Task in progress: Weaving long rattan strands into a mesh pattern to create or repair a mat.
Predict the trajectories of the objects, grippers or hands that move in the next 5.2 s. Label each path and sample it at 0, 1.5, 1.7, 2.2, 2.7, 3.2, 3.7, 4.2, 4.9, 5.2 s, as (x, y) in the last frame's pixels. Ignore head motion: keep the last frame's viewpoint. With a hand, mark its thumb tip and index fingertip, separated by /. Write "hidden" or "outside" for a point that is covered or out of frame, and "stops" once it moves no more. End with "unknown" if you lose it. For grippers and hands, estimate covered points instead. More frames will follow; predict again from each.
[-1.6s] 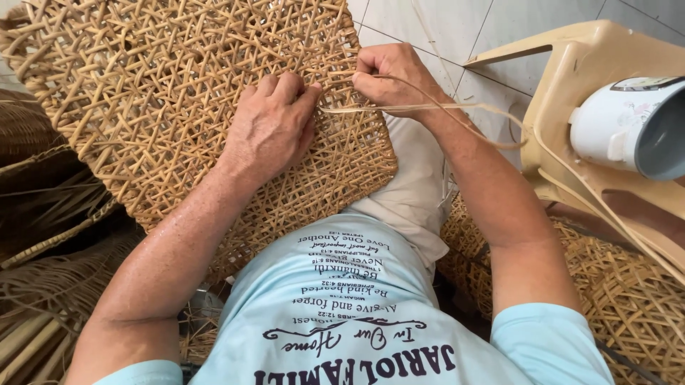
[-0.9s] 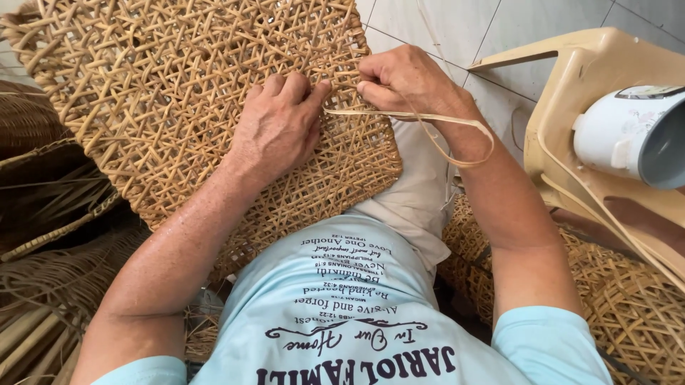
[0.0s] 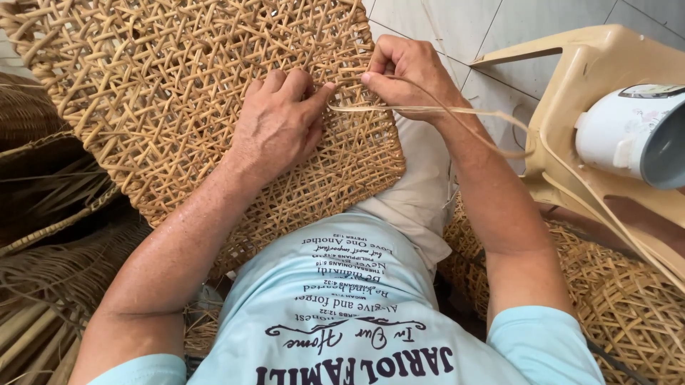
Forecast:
long thin rattan strand: (520, 124) (499, 203) (527, 187) (508, 191) (506, 172) (496, 191) (498, 191) (508, 176) (504, 255) (514, 264)
left hand: (319, 112)/(329, 82) (313, 121)/(325, 89) (315, 115)/(325, 82) (312, 113)/(328, 87) (315, 114)/(332, 82) (336, 134)/(335, 85) (328, 109)/(337, 84) (340, 139)/(332, 82) (340, 102)/(352, 80) (318, 108)/(348, 82)

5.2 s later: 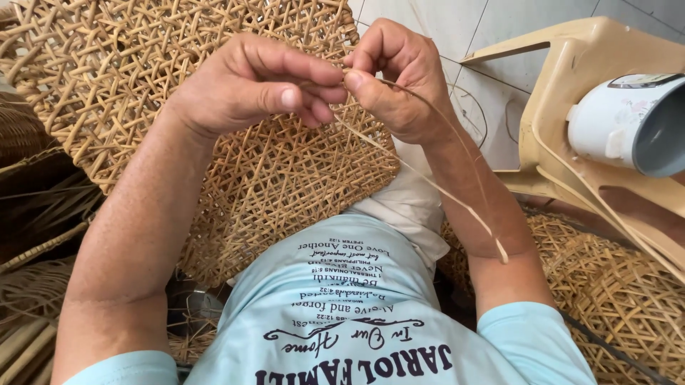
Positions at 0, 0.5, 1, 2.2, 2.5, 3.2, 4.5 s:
long thin rattan strand: (500, 246) (451, 254) (466, 240) (406, 248) (397, 223) (403, 261) (519, 195)
left hand: (299, 102)/(328, 75) (314, 87)/(329, 77) (318, 85)/(333, 82) (316, 150)/(340, 115) (315, 146)/(335, 119) (318, 152)/(341, 121) (317, 136)/(345, 107)
right hand: (355, 83)/(358, 75) (345, 95)/(351, 99) (345, 105)/(352, 99) (345, 96)/(366, 115) (342, 109)/(362, 118) (358, 89)/(373, 99) (360, 70)/(375, 70)

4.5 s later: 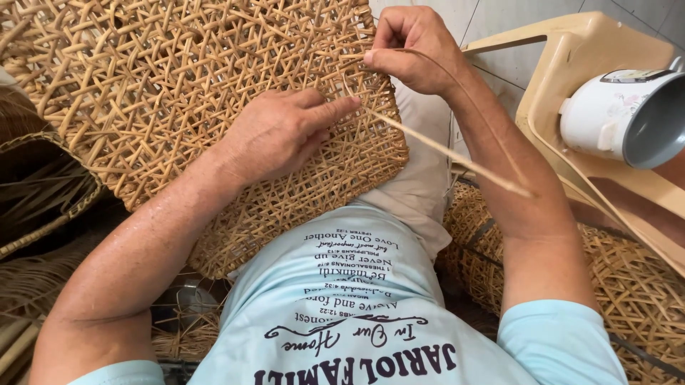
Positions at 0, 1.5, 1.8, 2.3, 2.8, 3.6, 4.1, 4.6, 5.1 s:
long thin rattan strand: (524, 192) (372, 318) (406, 321) (374, 322) (391, 203) (233, 184) (309, 243) (279, 179) (296, 206)
left hand: (323, 127)/(353, 98) (316, 43)/(344, 33) (306, 63)/(333, 52) (319, 103)/(327, 78) (342, 152)/(359, 103) (346, 175)/(364, 117) (346, 173)/(359, 124) (364, 198)/(368, 128) (352, 178)/(370, 132)
right hand: (369, 60)/(384, 61) (378, 90)/(383, 66) (380, 102)/(384, 81) (380, 82)/(385, 66) (356, 75)/(352, 65) (328, 59)/(330, 61) (340, 86)/(334, 81) (332, 61)/(339, 65) (340, 63)/(340, 68)

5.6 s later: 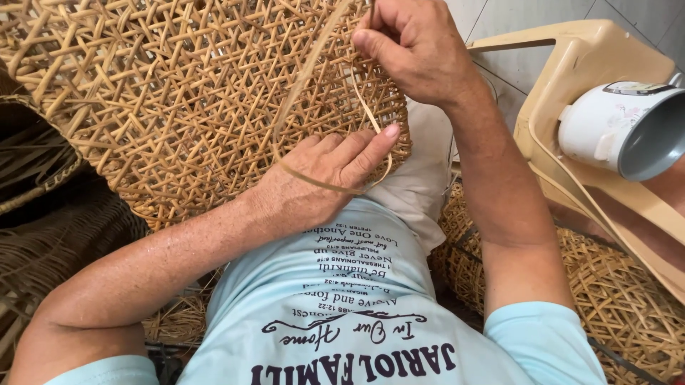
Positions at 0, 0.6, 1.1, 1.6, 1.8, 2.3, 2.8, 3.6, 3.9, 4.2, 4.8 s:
long thin rattan strand: (277, 150) (243, 150) (251, 173) (209, 172) (211, 183) (397, 204) (534, 180) (450, 186) (461, 185) (486, 203) (463, 198)
left hand: (365, 173)/(389, 126) (360, 173)/(388, 126) (364, 173)/(390, 124) (355, 173)/(385, 125) (355, 175)/(384, 123) (353, 173)/(372, 120) (325, 172)/(351, 109) (302, 119)/(310, 81) (299, 117)/(306, 78) (294, 112)/(299, 54) (312, 97)/(306, 67)
right hand: (361, 39)/(367, 47) (343, 24)/(351, 37) (354, 26)/(360, 39) (325, 25)/(344, 34) (322, 26)/(339, 40) (365, 53)/(362, 50) (375, 61)/(380, 65) (359, 58)/(366, 70) (357, 57)/(365, 63) (364, 64)/(379, 74) (361, 61)/(373, 75)

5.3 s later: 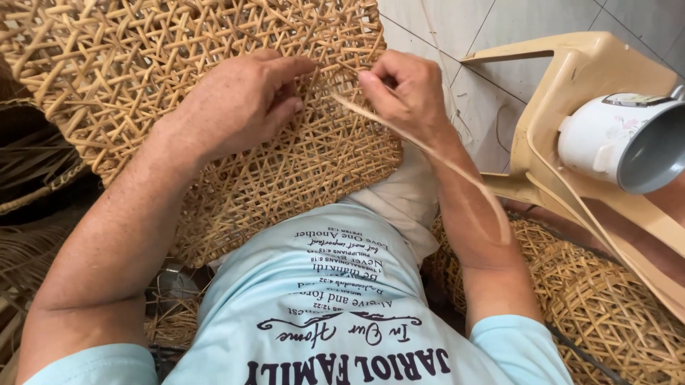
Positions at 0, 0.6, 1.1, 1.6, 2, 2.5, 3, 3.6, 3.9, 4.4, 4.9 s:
long thin rattan strand: (501, 219) (568, 245) (516, 279) (492, 288) (487, 293) (513, 270) (371, 264) (281, 124) (217, 108) (185, 115) (190, 116)
left hand: (292, 99)/(307, 64) (356, 81)/(381, 66) (365, 87)/(367, 86) (360, 90)/(352, 88) (350, 71)/(342, 72) (337, 60)/(331, 60) (316, 27)/(337, 10) (349, 176)/(369, 118) (354, 187)/(368, 122) (352, 191)/(360, 121) (353, 192)/(360, 121)
right hand: (365, 76)/(374, 92) (410, 71)/(410, 81) (417, 75)/(421, 82) (401, 81)/(414, 93) (392, 73)/(407, 87) (376, 62)/(388, 36) (369, 87)/(372, 69) (377, 60)/(375, 55) (366, 55)/(369, 56) (341, 42)/(354, 44) (342, 25)/(353, 38)

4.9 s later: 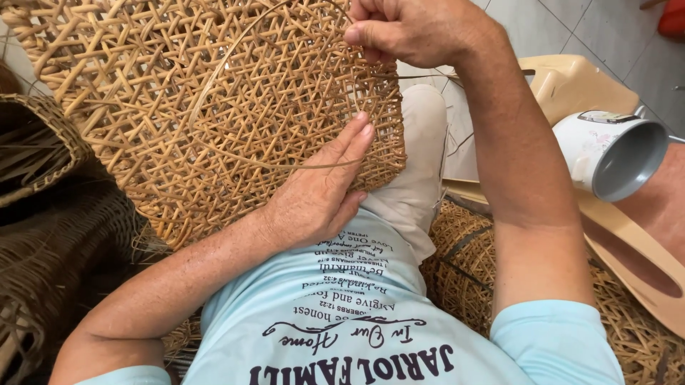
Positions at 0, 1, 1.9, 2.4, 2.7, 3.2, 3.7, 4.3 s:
long thin rattan strand: (193, 120) (195, 115) (222, 157) (219, 168) (219, 178) (271, 194) (309, 216) (341, 217)
left hand: (356, 198)/(368, 130) (357, 191)/(373, 126) (363, 196)/(386, 138) (363, 195)/(385, 138) (363, 195)/(384, 138) (366, 193)/(387, 139) (363, 194)/(393, 144) (364, 190)/(380, 142)
right hand: (348, 37)/(358, 50) (371, 19)/(381, 39) (348, 46)/(359, 55) (337, 46)/(346, 52) (335, 51)/(349, 55) (360, 77)/(365, 77) (367, 88)/(367, 84) (366, 91)/(366, 88)

